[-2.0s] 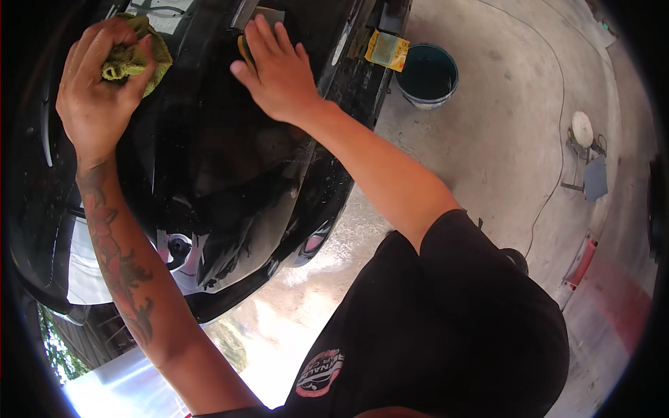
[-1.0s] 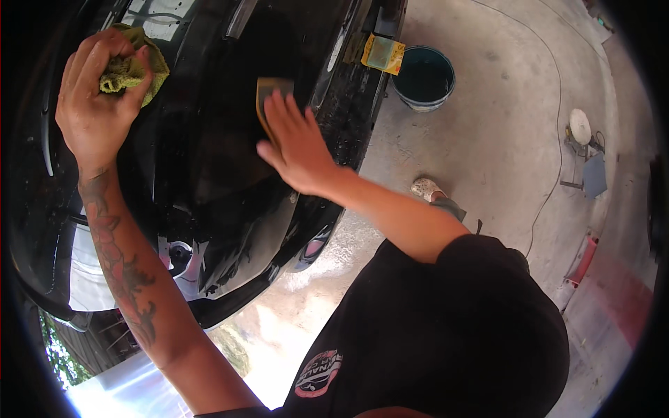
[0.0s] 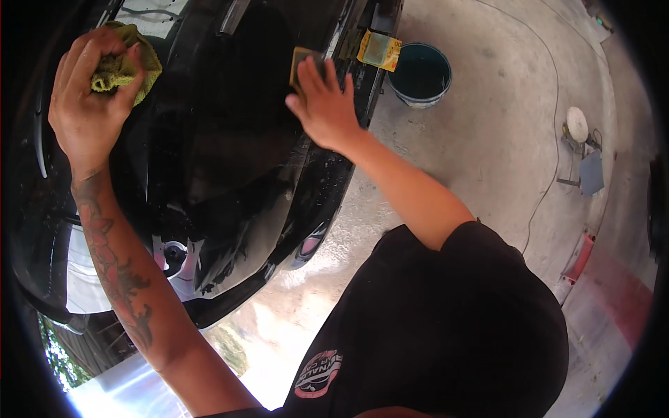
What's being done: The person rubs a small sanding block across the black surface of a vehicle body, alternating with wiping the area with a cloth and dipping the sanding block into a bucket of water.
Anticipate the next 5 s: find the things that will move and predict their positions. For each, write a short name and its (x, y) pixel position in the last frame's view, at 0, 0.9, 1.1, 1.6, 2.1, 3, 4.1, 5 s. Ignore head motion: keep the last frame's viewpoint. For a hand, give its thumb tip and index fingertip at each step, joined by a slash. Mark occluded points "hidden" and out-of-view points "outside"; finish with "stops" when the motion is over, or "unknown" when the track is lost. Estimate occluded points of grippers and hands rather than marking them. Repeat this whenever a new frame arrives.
dark sandpaper block with yellow backing: (306, 69) (298, 107) (299, 116) (275, 127) (259, 123) (303, 79) (278, 44) (262, 26)
left hand: (121, 54)/(110, 45) (125, 54)/(111, 42) (126, 51)/(113, 39) (120, 55)/(110, 41) (124, 50)/(112, 37) (126, 51)/(111, 41) (131, 46)/(116, 40) (125, 41)/(113, 35)
right hand: (284, 105)/(298, 69) (287, 143)/(294, 109) (289, 144)/(294, 111) (277, 163)/(262, 128) (269, 163)/(258, 126) (286, 109)/(300, 77) (258, 84)/(271, 45) (217, 78)/(237, 34)

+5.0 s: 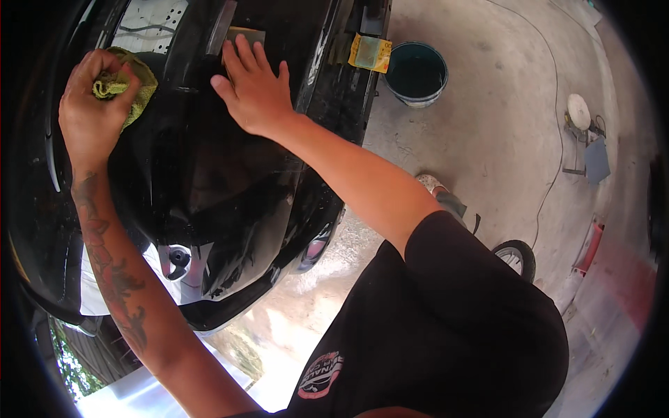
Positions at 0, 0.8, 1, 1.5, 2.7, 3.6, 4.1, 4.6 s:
yellow-green cloth: (125, 84) (113, 103) (127, 87) (113, 105) (126, 92) (124, 88) (120, 95) (245, 211)
dark sandpaper block with yellow backing: (245, 45) (251, 75) (266, 120) (280, 124) (256, 126) (244, 68) (265, 115) (281, 84)
left hand: (119, 73)/(108, 69) (126, 72)/(114, 67) (125, 72)/(113, 68) (120, 79)/(107, 76) (123, 73)/(110, 75) (128, 71)/(114, 68) (121, 79)/(108, 81) (252, 209)/(238, 199)
right hand: (208, 97)/(223, 54) (245, 110)/(257, 70) (252, 150)/(258, 109) (274, 151)/(278, 114) (258, 168)/(242, 134) (224, 115)/(234, 71) (251, 154)/(255, 112) (268, 121)/(272, 84)

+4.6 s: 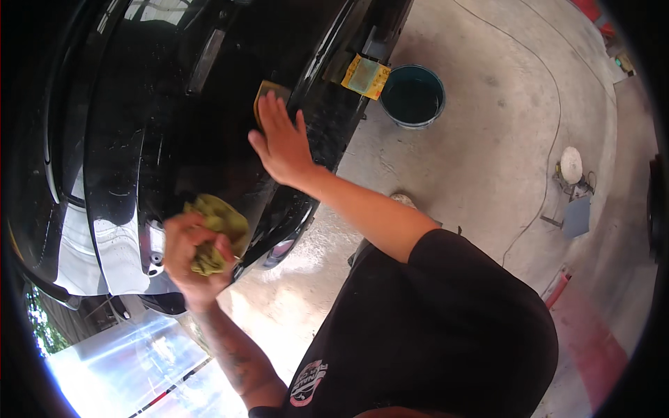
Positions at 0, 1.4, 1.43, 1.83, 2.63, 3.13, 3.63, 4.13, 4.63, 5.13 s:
yellow-green cloth: (216, 232) (359, 322) (360, 319) (368, 305) (369, 320) (364, 315) (358, 320) (361, 316) (368, 318) (373, 316)
dark sandpaper block with yellow backing: (272, 101) (363, 301) (362, 299) (358, 287) (357, 300) (361, 301) (354, 304) (359, 302) (353, 300) (360, 299)
pale green rectangular pad: (364, 76) (366, 70) (367, 70) (369, 61) (191, 183) (268, 103) (227, 200) (338, 41) (254, 143) (296, 142)
left hand: (223, 230)/(212, 221) (367, 308)/(363, 313) (367, 307)/(363, 312) (363, 293)/(361, 300) (361, 306)/(360, 311) (364, 307)/(363, 313) (358, 309)/(358, 317) (360, 307)/(361, 315) (358, 302)/(357, 306) (362, 303)/(362, 307)
right hand: (253, 137)/(264, 100) (356, 85)/(371, 85) (356, 85)/(371, 84) (371, 77)/(375, 72) (233, 194)/(206, 180) (302, 117)/(297, 98) (263, 202)/(238, 196) (354, 57)/(350, 28) (289, 156)/(276, 119) (322, 130)/(316, 104)

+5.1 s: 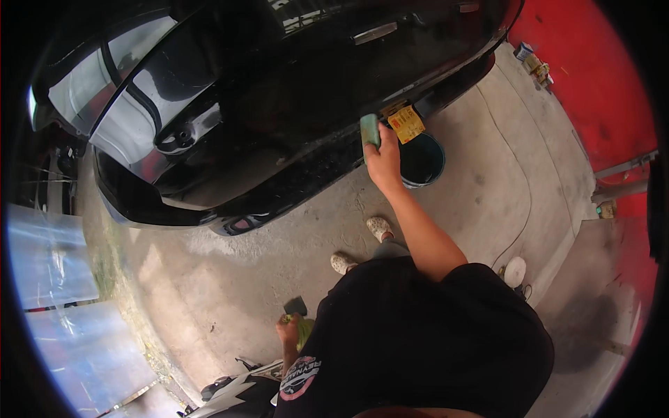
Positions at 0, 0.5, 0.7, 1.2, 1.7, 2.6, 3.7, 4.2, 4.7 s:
yellow-green cloth: (301, 328) (302, 320) (305, 314) (346, 324) (366, 278) (432, 269) (473, 258) (462, 250) (369, 159)
dark sandpaper block with yellow backing: (295, 307) (296, 299) (299, 294) (346, 303) (369, 252) (420, 256) (460, 248) (451, 238) (354, 133)
pale green rectangular pad: (370, 132) (330, 212) (416, 226) (476, 281) (479, 271) (525, 186) (518, 184) (518, 191) (515, 185)
left hand: (296, 312)/(293, 316) (297, 303)/(295, 306) (300, 296)/(296, 298) (348, 307)/(335, 306) (369, 262)/(359, 257) (426, 256)/(414, 264) (465, 245)/(455, 256) (455, 237)/(436, 243) (362, 141)/(318, 115)
right hand: (367, 139)/(375, 118) (339, 218)/(331, 199) (413, 235)/(417, 217) (475, 275)/(475, 274) (479, 267)/(478, 265) (523, 183)/(522, 181) (516, 185)/(511, 176) (517, 193)/(512, 184) (514, 185)/(510, 177)

